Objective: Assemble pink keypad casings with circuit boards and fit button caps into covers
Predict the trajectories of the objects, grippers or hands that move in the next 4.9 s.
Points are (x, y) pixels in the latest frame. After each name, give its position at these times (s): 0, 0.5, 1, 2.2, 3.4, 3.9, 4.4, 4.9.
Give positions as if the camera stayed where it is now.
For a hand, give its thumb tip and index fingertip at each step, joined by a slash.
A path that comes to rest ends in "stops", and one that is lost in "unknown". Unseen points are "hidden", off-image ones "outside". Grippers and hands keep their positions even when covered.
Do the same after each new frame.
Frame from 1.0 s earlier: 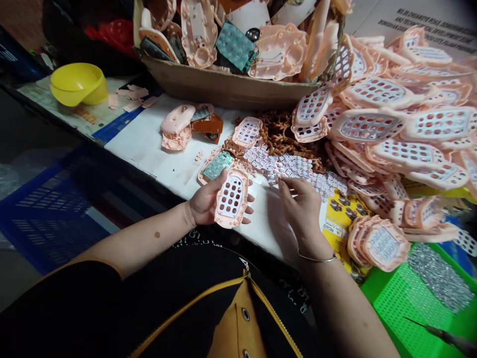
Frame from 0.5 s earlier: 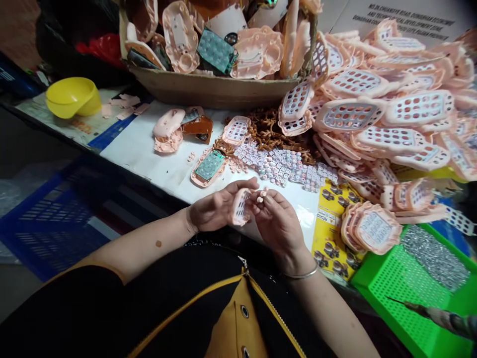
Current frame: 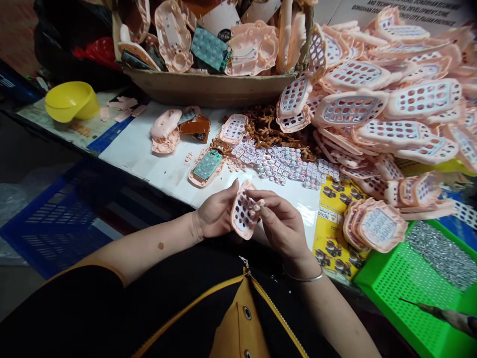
pink keypad cover: (245, 210) (239, 194) (230, 191) (234, 194) (238, 197) (404, 210) (390, 214) (376, 218)
white keypad button sheet: hidden hidden hidden (280, 203) (237, 198) (404, 206) (390, 212) (376, 217)
left hand: (241, 182)/(257, 198) (230, 182)/(248, 182) (220, 177)/(242, 176) (224, 187)/(242, 177) (229, 193)/(251, 188) (238, 184)/(255, 182) (238, 194)/(253, 185) (237, 192)/(253, 189)
right hand: (259, 211)/(252, 210) (247, 215)/(241, 212) (248, 225)/(245, 201) (292, 204)/(288, 194) (234, 228)/(233, 207) (376, 227)/(375, 210) (312, 172)/(313, 167) (235, 131)/(235, 139)

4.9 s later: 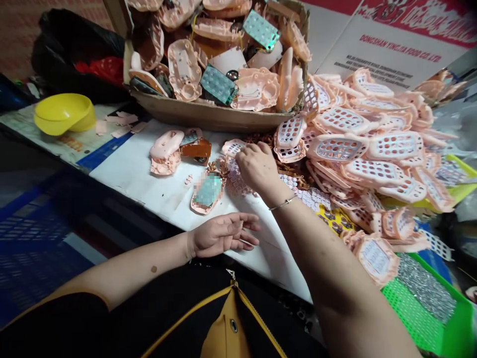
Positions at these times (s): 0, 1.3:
pink keypad cover: (234, 153) (225, 227)
left hand: (242, 226)/(256, 220) (216, 222)/(236, 208)
right hand: (238, 157)/(236, 163) (273, 182)/(264, 183)

